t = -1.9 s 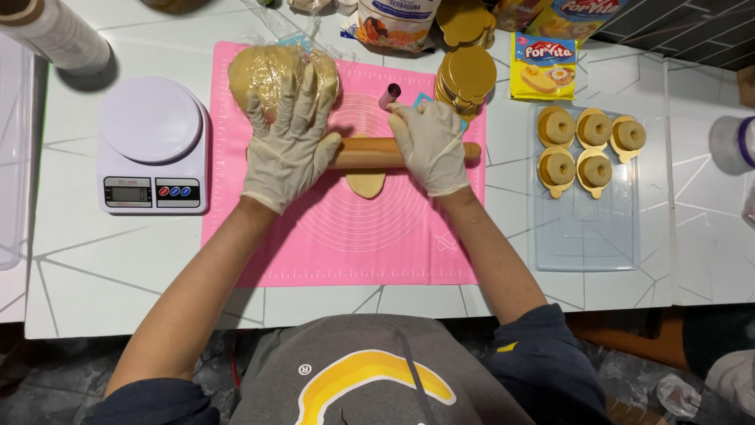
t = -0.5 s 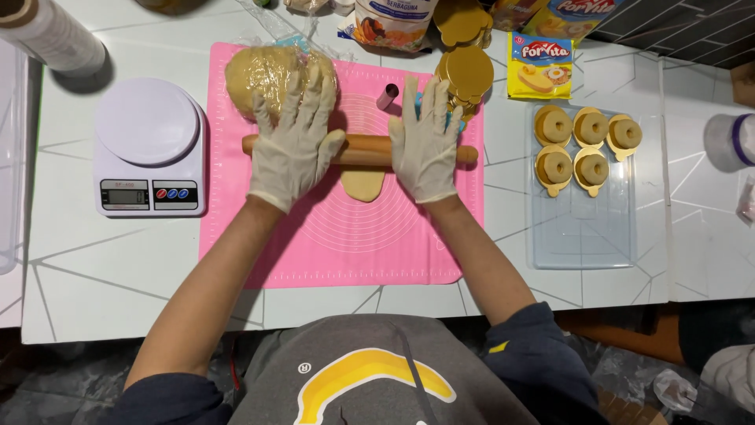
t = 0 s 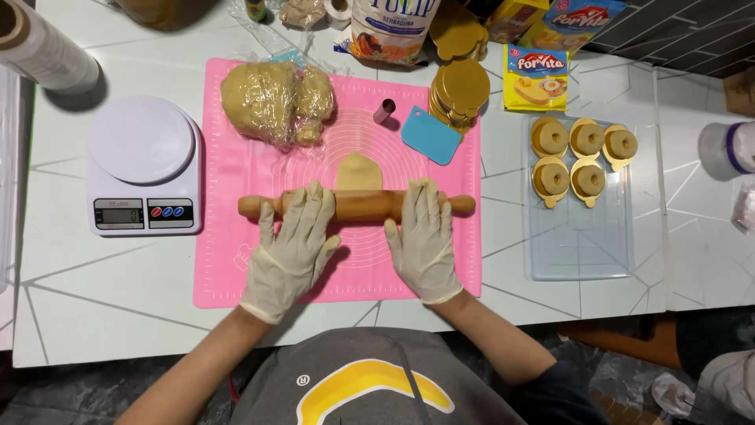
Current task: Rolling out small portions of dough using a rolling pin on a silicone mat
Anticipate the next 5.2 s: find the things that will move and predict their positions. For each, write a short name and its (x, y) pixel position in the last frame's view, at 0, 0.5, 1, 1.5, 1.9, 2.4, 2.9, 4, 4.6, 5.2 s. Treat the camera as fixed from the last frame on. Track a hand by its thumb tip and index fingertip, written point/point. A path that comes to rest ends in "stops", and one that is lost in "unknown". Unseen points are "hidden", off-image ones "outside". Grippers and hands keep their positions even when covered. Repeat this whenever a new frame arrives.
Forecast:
wooden rolling pin: (356, 205) (357, 212) (356, 168) (358, 192) (357, 171) (357, 176) (355, 203) (357, 200) (367, 216) (513, 146)
left hand: (340, 240)/(334, 195) (331, 245)/(330, 203) (346, 149)/(327, 94) (345, 212)/(328, 159) (343, 163)/(328, 107) (347, 192)/(327, 134) (340, 247)/(329, 195) (341, 221)/(328, 175) (342, 287)/(355, 269) (354, 169)/(340, 154)
right hand: (386, 223)/(411, 184) (380, 229)/(402, 189) (389, 138)/(408, 97) (387, 192)/(407, 148) (387, 148)/(406, 104) (372, 170)/(399, 123) (364, 236)/(395, 187) (375, 207)/(387, 174) (387, 240)/(397, 204) (495, 160)/(521, 158)

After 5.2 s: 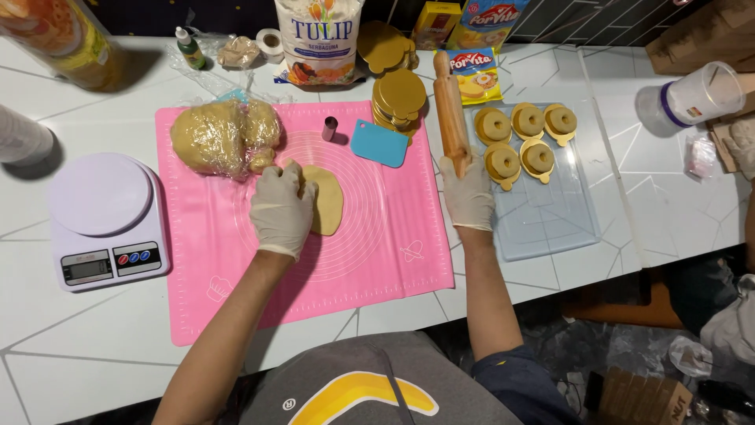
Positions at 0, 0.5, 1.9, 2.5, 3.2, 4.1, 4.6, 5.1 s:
wooden rolling pin: (454, 139) (448, 146) (439, 145) stops
small piece of dough: (321, 199) (323, 199) (326, 170) (338, 185) (341, 213) (334, 201) (337, 193) (334, 205)
left hand: (312, 187)/(296, 175) (310, 188)/(297, 185) (310, 181)/(306, 178) (333, 206)/(325, 199) (362, 238)/(368, 211) (363, 225)/(363, 208) (346, 212)/(357, 208) (342, 213)/(336, 220)
right hand: (441, 155)/(467, 149) (409, 152)/(423, 128) (322, 119)/(330, 134) (318, 145)/(330, 152) (307, 184)/(314, 186) (303, 171)/(311, 163) (313, 151)/(317, 152) (309, 177)/(320, 185)

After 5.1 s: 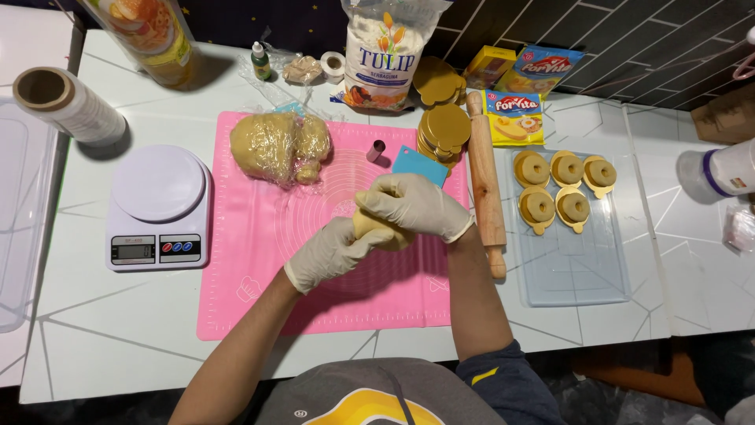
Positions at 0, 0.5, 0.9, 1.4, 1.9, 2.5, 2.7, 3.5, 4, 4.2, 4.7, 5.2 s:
small piece of dough: (380, 227) (388, 227) (382, 218) (392, 228) (354, 192) (346, 188) (351, 186) (374, 194) (371, 177) (360, 169) (354, 170) (363, 170)
left hand: (387, 235)/(381, 242) (393, 251)/(370, 258) (383, 270)/(403, 204) (391, 256)/(405, 245) (350, 206)/(369, 182) (361, 196)/(374, 181) (378, 210)/(386, 170) (390, 215)/(379, 203) (410, 198)/(389, 179) (412, 202)/(383, 134) (376, 151)/(363, 152) (363, 157)/(344, 170)
right hand: (361, 197)/(369, 206) (365, 193)/(370, 197) (366, 201)/(369, 211) (370, 182)/(363, 184) (372, 207)/(366, 157) (379, 179)/(373, 145) (372, 191)/(371, 152) (378, 185)/(373, 163) (375, 206)/(379, 134) (382, 196)/(379, 141) (364, 178)/(377, 160) (367, 183)/(380, 148)

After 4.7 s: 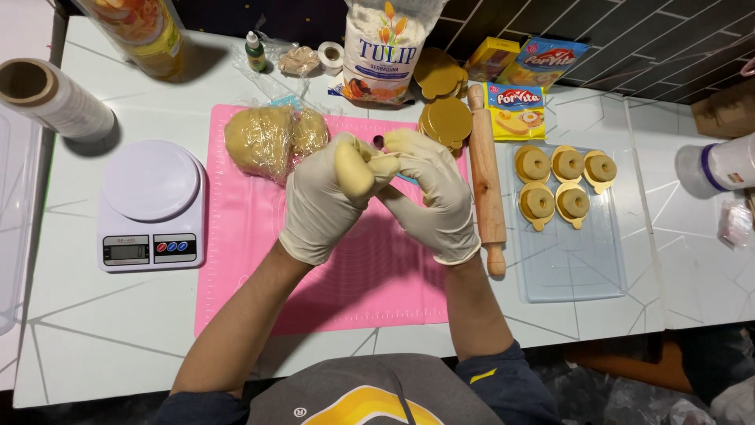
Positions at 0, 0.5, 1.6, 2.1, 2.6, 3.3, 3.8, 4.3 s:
small piece of dough: (354, 170) (363, 170) (369, 166) (393, 172) (390, 180) (371, 179) (330, 170) (366, 161)
left hand: (377, 151)/(364, 151) (362, 155)/(343, 169) (376, 182)/(364, 171) (378, 195)/(362, 162) (387, 193)/(386, 158) (421, 197)/(407, 153) (390, 159)/(354, 144) (386, 158)/(374, 108)
right hand: (364, 178)/(377, 160) (367, 183)/(381, 148) (363, 168)/(368, 134) (383, 190)/(405, 127) (372, 193)/(390, 152) (387, 193)/(379, 173) (379, 206)/(387, 195) (412, 194)/(401, 177)

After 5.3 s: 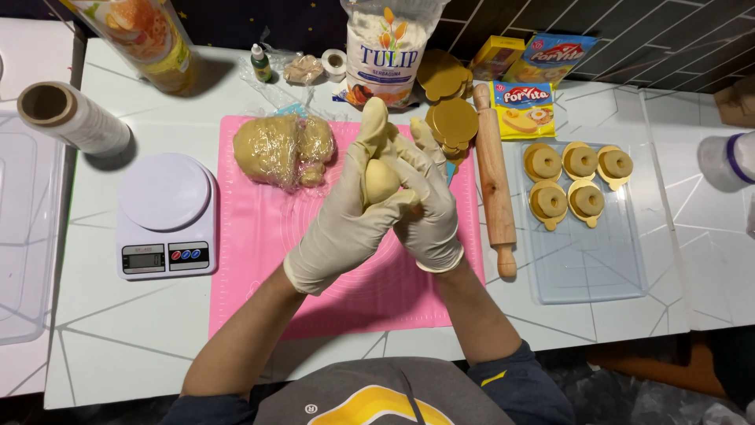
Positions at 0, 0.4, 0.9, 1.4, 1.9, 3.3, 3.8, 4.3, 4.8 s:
small piece of dough: (381, 182) (389, 191) (375, 186) (385, 206) (396, 195) (388, 230) (395, 236) (405, 241) hidden
left hand: (412, 195)/(375, 110) (424, 220)/(409, 135) (409, 190)/(376, 130) (418, 237)/(422, 184) (417, 237)/(418, 153) (386, 180)/(375, 134) (309, 212)/(361, 125) (347, 269)/(383, 136) (388, 257)/(399, 162)
right hand: (381, 185)/(384, 159) (390, 205)/(389, 155) (369, 172)/(381, 147) (400, 219)/(387, 191) (386, 195)/(388, 196) (386, 221)/(370, 182) (449, 222)/(397, 148) (464, 194)/(429, 124) (415, 206)/(428, 152)

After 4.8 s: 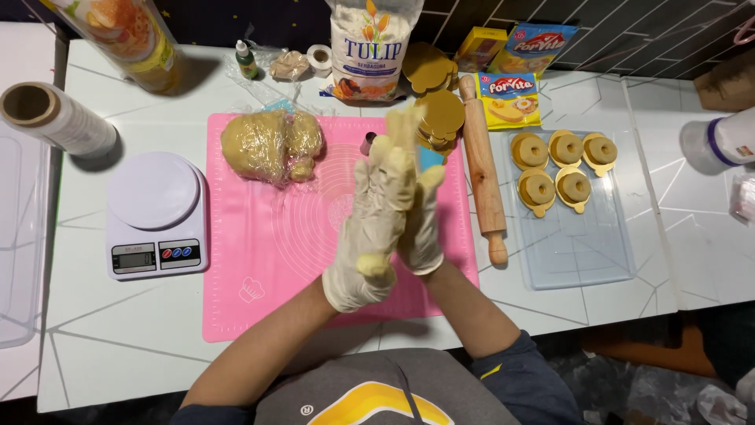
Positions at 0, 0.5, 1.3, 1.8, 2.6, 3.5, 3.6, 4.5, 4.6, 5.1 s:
small piece of dough: hidden hidden hidden (376, 225) (366, 200) (347, 212) stops
left hand: (373, 241)/(381, 149) (339, 255)/(376, 147) (389, 230)/(362, 149) (368, 220)/(385, 199) (303, 174)/(306, 160) (335, 219)/(341, 195) (335, 222)/(337, 194) (382, 239)/(355, 195) (383, 242)/(358, 196) (301, 202)/(307, 175)
right hand: (400, 194)/(411, 141) (379, 197)/(371, 162) (376, 200)/(374, 175) (393, 160)/(369, 130) (354, 216)/(367, 178) (339, 226)/(345, 188) (342, 228)/(350, 186) (385, 202)/(381, 186) (385, 203)/(380, 187) (352, 222)/(348, 193)

